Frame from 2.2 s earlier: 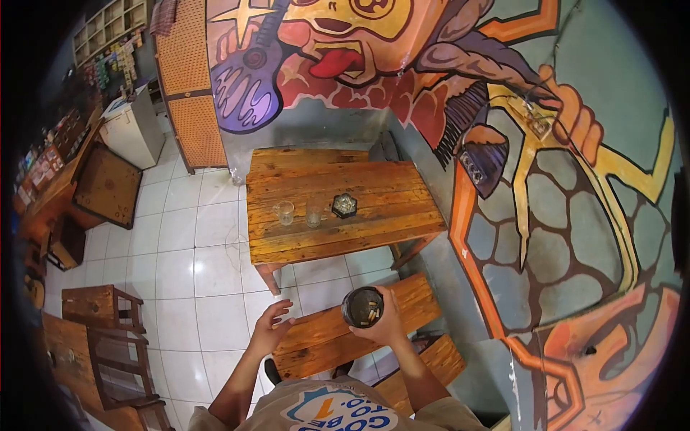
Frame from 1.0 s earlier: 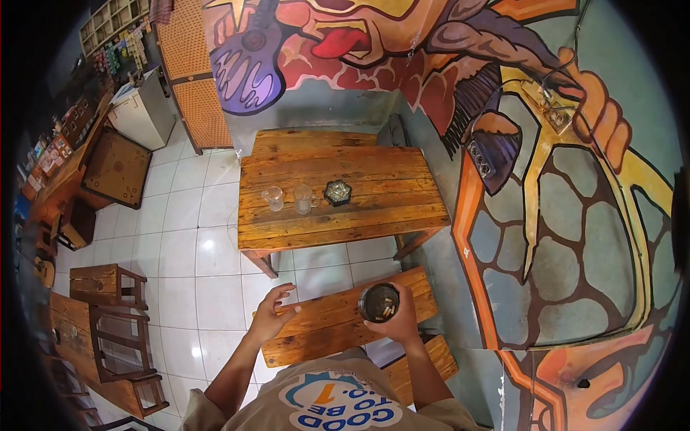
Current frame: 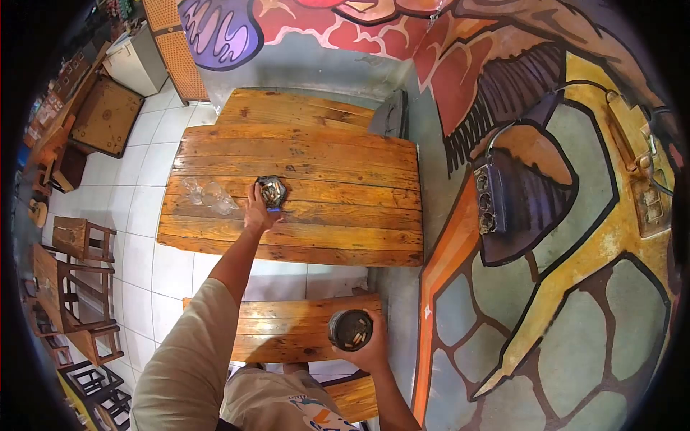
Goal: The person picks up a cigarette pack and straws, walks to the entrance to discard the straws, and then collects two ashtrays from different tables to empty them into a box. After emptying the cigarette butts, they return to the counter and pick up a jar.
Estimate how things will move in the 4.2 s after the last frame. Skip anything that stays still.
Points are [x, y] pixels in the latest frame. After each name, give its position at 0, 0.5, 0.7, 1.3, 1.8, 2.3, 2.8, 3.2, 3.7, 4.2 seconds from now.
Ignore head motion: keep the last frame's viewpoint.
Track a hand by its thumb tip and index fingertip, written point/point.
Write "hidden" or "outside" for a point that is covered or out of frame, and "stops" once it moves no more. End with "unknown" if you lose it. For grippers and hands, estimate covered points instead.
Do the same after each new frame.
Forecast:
black hexagonal ashtray: [271, 192] [279, 200] [285, 218] [259, 345] [243, 402] [191, 421] [110, 404] [97, 392] [95, 407] hidden
black round ashtray: [350, 330] [358, 332] [357, 331] [340, 363] [343, 382] [265, 381] [146, 380] [142, 369] [112, 373] [72, 370]
left hand: [283, 216]/[257, 181] [284, 222]/[260, 183] [288, 242]/[268, 203] [271, 359]/[246, 311] [267, 403]/[216, 364] [227, 422]/[171, 389] [141, 411]/[102, 379] [127, 402]/[92, 367] [121, 412]/[92, 387] unknown
right hand: [335, 345]/[364, 313] [344, 348]/[371, 315] [341, 348]/[369, 315] [327, 376]/[355, 347] [334, 398]/[354, 363] [269, 398]/[260, 359] [159, 396]/[132, 360] [154, 389]/[130, 347] [126, 391]/[99, 355] [83, 382]/[62, 358]

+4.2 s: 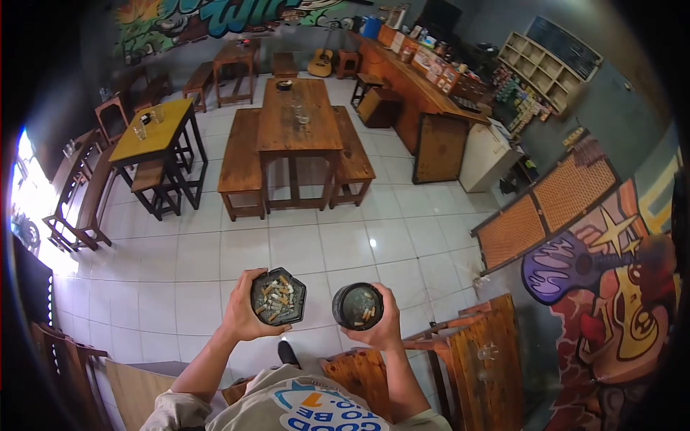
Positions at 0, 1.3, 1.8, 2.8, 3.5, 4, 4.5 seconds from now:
black hexagonal ashtray: [278, 297] [207, 194] [153, 176] [170, 102] [174, 85] [198, 67] [197, 56]
black round ashtray: [358, 306] [271, 175] [199, 150] [208, 94] [203, 79] [227, 65] [220, 53]
left hand: [287, 327]/[266, 273] [218, 208]/[194, 184] [160, 186]/[143, 169] [174, 110]/[164, 96] [173, 91]/[172, 80] [198, 72]/[196, 63] [198, 59]/[194, 53]
right hand: [345, 324]/[371, 286] [267, 193]/[274, 157] [197, 167]/[201, 135] [202, 104]/[214, 84] [196, 87]/[209, 72] [221, 71]/[233, 58] [216, 58]/[224, 48]

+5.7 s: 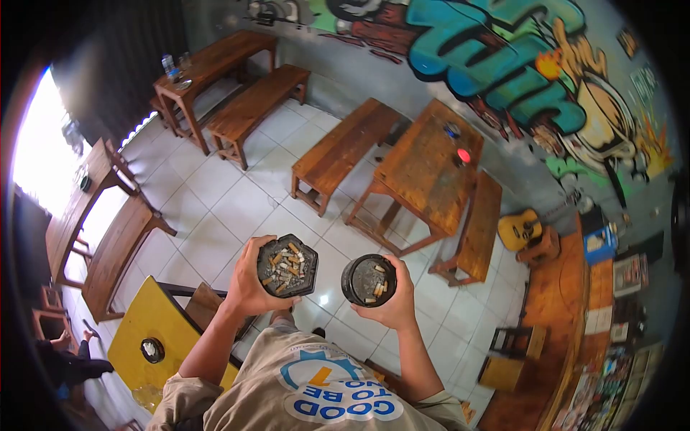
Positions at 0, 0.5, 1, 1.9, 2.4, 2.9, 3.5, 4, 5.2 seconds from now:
black hexagonal ashtray: [287, 266] [197, 158] [175, 117] [76, 205] [60, 255] [57, 305] hidden hidden hidden
black round ashtray: [369, 280] [262, 149] [232, 98] [92, 155] [65, 209] [50, 275] [49, 335] hidden hidden
left hand: [294, 297]/[275, 241] [203, 181]/[186, 143] [185, 126]/[164, 114] [86, 203]/[67, 210] [67, 249]/[54, 264] [59, 293]/[56, 317] unknown
right hand: [355, 303]/[383, 257] [256, 174]/[270, 126] [231, 114]/[235, 82] [97, 162]/[86, 147] [71, 213]/[60, 206] [55, 273]/[45, 278] [52, 334]/[46, 335] unknown

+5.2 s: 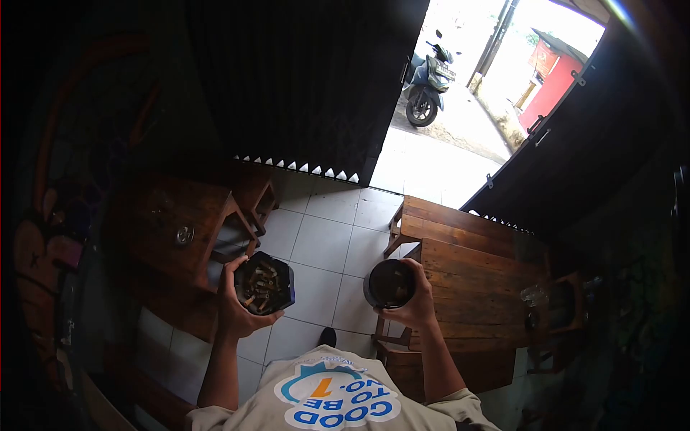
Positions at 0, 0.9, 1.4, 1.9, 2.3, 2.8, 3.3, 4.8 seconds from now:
black hexagonal ashtray: [264, 284] [375, 125] [429, 111] [446, 104] [459, 114] [491, 112] [493, 104] [516, 105]
black round ashtray: [389, 283] [432, 166] [464, 138] [471, 120] [478, 127] [506, 121] [512, 120] [530, 124]
left hand: [281, 312]/[247, 260] [369, 144]/[377, 108] [428, 123]/[430, 100] [442, 113]/[448, 95] [457, 121]/[459, 107] [490, 119]/[489, 105] [493, 109]/[492, 98] [515, 106]/[516, 102]
right hand: [378, 306]/[401, 261] [418, 176]/[446, 158] [453, 143]/[473, 133] [460, 122]/[479, 117] [469, 128]/[485, 125] [500, 124]/[511, 119] [507, 121]/[517, 119] [524, 121]/[534, 126]

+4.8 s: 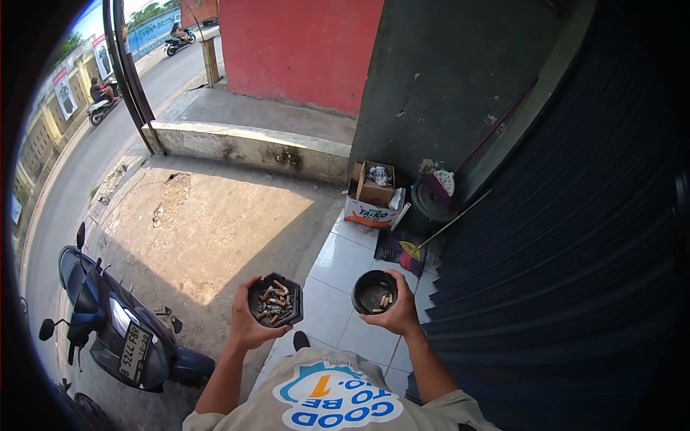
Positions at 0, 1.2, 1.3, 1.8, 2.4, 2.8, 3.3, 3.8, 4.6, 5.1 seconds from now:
black hexagonal ashtray: [275, 301] [353, 169] [354, 164] [364, 175] [364, 202] [365, 204] [362, 202] [363, 206] [369, 183] [369, 178]
black round ashtray: [375, 293] [409, 182] [407, 180] [406, 175] [395, 198] [389, 201] [381, 207] [382, 206] [384, 193] [393, 189]
left hand: [288, 327]/[258, 278] [358, 178]/[345, 160] [359, 173]/[346, 157] [366, 179]/[358, 169] [370, 202]/[355, 198] [372, 200]/[360, 204] [367, 196]/[357, 203] [368, 201]/[360, 206] [375, 179]/[367, 185] [374, 173]/[365, 179]
right hand: [362, 316]/[385, 272] [399, 191]/[417, 175] [397, 188]/[416, 174] [395, 176]/[415, 173] [388, 200]/[403, 196] [384, 201]/[396, 201] [380, 201]/[383, 208] [380, 198]/[381, 209] [383, 185]/[382, 196] [390, 181]/[390, 192]

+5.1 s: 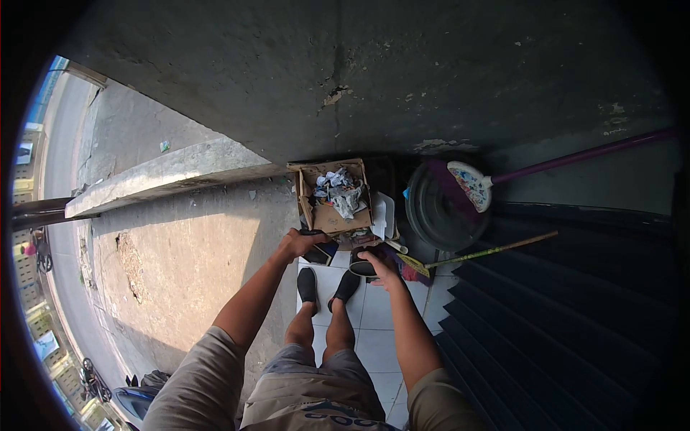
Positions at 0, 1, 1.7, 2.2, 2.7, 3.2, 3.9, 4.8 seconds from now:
black hexagonal ashtray: [318, 247] [320, 241] [329, 256] [308, 245] [330, 267] [324, 270] [311, 294] [210, 284]
black round ashtray: [369, 262] [366, 252] [368, 267] [391, 268] [377, 266] [383, 277] [366, 296] [359, 350]
left hand: [324, 240]/[311, 244] [333, 235]/[318, 234] [340, 246]/[321, 247] [320, 238]/[292, 235] [340, 256]/[324, 250] [337, 256]/[321, 261] [323, 279]/[309, 283] [224, 298]/[188, 248]
right hand: [359, 255]/[364, 255] [356, 248]/[368, 247] [363, 262]/[372, 258] [376, 269]/[401, 264] [367, 265]/[394, 257] [370, 280]/[389, 265] [359, 294]/[364, 282] [329, 357]/[391, 336]

